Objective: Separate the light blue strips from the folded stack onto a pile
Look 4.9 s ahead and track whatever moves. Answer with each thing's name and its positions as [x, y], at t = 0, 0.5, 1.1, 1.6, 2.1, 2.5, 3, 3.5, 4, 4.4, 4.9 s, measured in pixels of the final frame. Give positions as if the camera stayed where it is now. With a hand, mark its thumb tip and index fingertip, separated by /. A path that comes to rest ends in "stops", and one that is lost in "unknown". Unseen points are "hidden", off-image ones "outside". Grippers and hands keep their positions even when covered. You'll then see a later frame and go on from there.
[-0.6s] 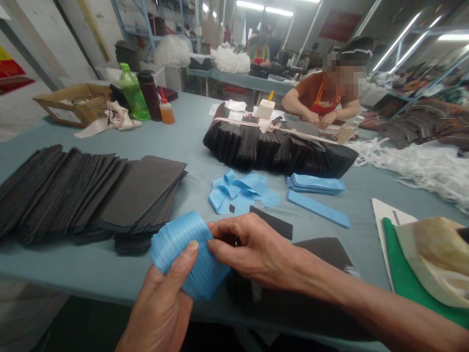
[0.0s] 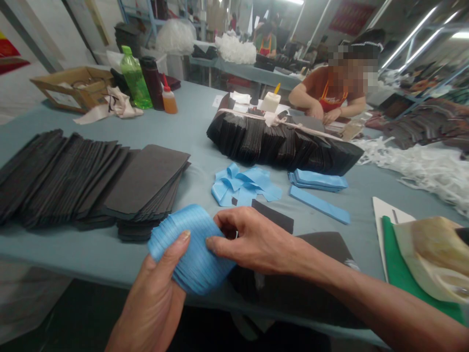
bunch of light blue strips: hidden hidden hidden [218, 243] [216, 229] [222, 200] [249, 187] hidden hidden hidden hidden
left hand: [210, 241]/[197, 221] [205, 237]/[200, 216] [207, 242]/[202, 221] [209, 243]/[202, 219] [208, 230]/[203, 214] [212, 230]/[199, 208] [206, 233]/[194, 217] [212, 230]/[204, 212] [208, 233]/[208, 220] [209, 232]/[210, 224] [218, 246]/[206, 227]
right hand: [211, 243]/[227, 247] [212, 242]/[221, 245] [220, 236]/[230, 246] [222, 231]/[233, 241] [228, 219]/[241, 228] [225, 200]/[233, 206] [251, 171]/[257, 175] [218, 237]/[223, 243] [216, 242]/[219, 247] [206, 247]/[210, 244] [208, 247]/[209, 248]

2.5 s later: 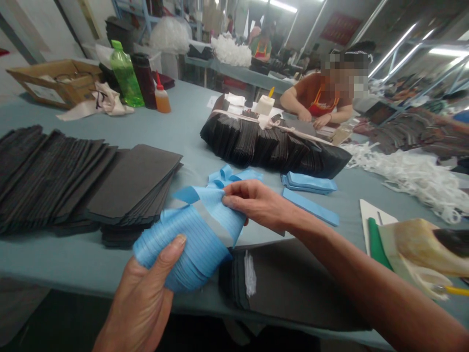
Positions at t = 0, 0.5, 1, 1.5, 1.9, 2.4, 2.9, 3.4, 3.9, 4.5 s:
folded stack of light blue strips: [183, 249] [180, 256] [184, 254] [183, 259] [177, 259] [180, 266] [183, 267] [186, 266] [188, 259] [190, 255]
bunch of light blue strips: [214, 205] [242, 191] hidden hidden hidden hidden hidden hidden hidden hidden
bunch of light blue strips: hidden hidden hidden hidden hidden hidden hidden hidden [215, 239] [215, 227]
left hand: [202, 238]/[190, 213] [195, 241]/[184, 223] [202, 238]/[194, 217] [198, 240]/[198, 226] [199, 240]/[200, 230] [207, 255]/[196, 233] [197, 249]/[195, 231] [199, 251]/[196, 231] [202, 243]/[198, 227] [204, 235]/[195, 218]
right hand: [217, 205]/[225, 211] [244, 174]/[250, 179] [209, 243]/[213, 250] [206, 249]/[210, 255] [196, 255]/[200, 252] [198, 254]/[199, 256] [204, 244]/[203, 249] [205, 234]/[208, 243] [202, 221]/[207, 229] [205, 215]/[232, 227]

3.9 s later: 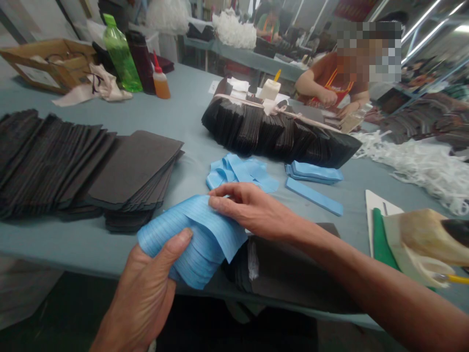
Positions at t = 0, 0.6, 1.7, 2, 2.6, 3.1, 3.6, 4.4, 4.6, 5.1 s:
folded stack of light blue strips: [189, 242] [191, 238] [188, 230] [186, 233] [191, 241] [184, 237] [180, 235] [181, 227] [179, 231] [177, 244]
bunch of light blue strips: [216, 223] [217, 211] [221, 214] [222, 213] [214, 229] [219, 189] [243, 179] hidden hidden hidden
bunch of light blue strips: hidden hidden hidden hidden hidden hidden hidden [204, 217] [204, 211] [216, 194]
left hand: [203, 226]/[199, 211] [205, 219]/[196, 203] [196, 218]/[192, 207] [199, 215]/[192, 208] [206, 222]/[201, 207] [206, 225]/[194, 205] [199, 223]/[185, 208] [203, 217]/[192, 203] [208, 221]/[198, 210] [202, 229]/[195, 218]
right hand: [203, 205]/[208, 213] [206, 197]/[233, 212] [200, 188]/[220, 201] [197, 186]/[221, 199] [200, 196]/[211, 207] [227, 174]/[235, 186] [243, 155]/[252, 167] [214, 183]/[218, 181] [183, 203]/[202, 201] [199, 174]/[222, 195]

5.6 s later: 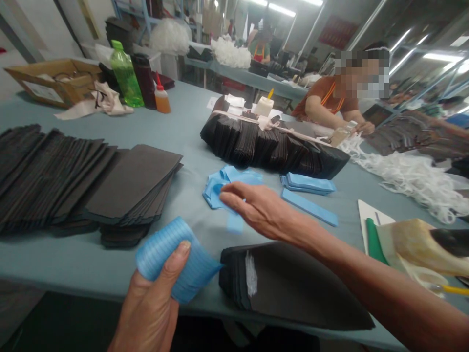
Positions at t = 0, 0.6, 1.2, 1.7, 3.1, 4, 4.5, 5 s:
folded stack of light blue strips: [177, 260] [184, 254] [185, 251] [188, 251] [185, 240] [176, 252] [180, 252] [188, 254]
bunch of light blue strips: hidden hidden [207, 243] [216, 238] hidden hidden hidden hidden
bunch of light blue strips: hidden hidden hidden hidden [206, 228] [217, 225] hidden hidden
left hand: [199, 235]/[191, 230] [207, 245]/[196, 227] [206, 240]/[198, 224] [210, 232]/[202, 214] [212, 224]/[197, 209] [201, 223]/[192, 224] [195, 228]/[192, 217] [203, 236]/[190, 219]
right hand: [216, 195]/[219, 197] [186, 226]/[206, 228] [187, 231]/[209, 230] [199, 222]/[228, 227] [209, 206]/[223, 215] [211, 211]/[222, 217] [191, 245]/[197, 245] [217, 235]/[217, 243]

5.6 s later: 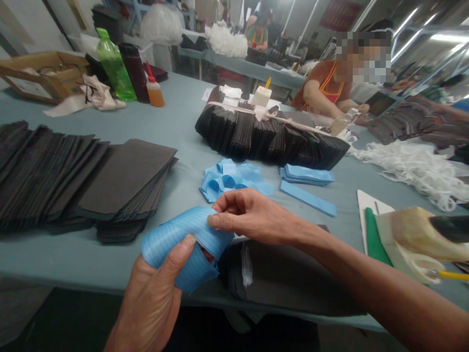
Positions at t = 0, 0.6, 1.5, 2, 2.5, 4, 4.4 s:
folded stack of light blue strips: [183, 246] [181, 247] [184, 249] [165, 250] [162, 247] [176, 253] [179, 254]
bunch of light blue strips: [209, 229] [211, 222] [207, 227] [223, 197] [242, 175] hidden hidden
bunch of light blue strips: hidden hidden hidden [200, 235] [181, 217] [228, 208] [223, 202]
left hand: [204, 227]/[203, 218] [203, 224]/[201, 236] [208, 230]/[203, 228] [187, 224]/[178, 221] [183, 227]/[170, 222] [192, 225]/[187, 220] [193, 229]/[184, 221]
right hand: [202, 229]/[218, 228] [218, 215]/[223, 223] [215, 216]/[217, 226] [223, 181]/[236, 193] [253, 150]/[266, 169] [209, 176]/[241, 203] [220, 161]/[240, 195]

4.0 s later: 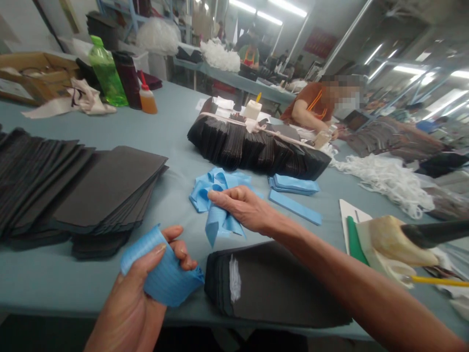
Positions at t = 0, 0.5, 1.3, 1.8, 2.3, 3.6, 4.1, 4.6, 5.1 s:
folded stack of light blue strips: [161, 269] [165, 270] hidden hidden [160, 287] [142, 320] [140, 330] outside [130, 335]
bunch of light blue strips: [218, 217] [214, 211] [224, 204] hidden hidden hidden hidden hidden hidden
right hand: [199, 189]/[231, 215] [210, 174]/[230, 206] unknown

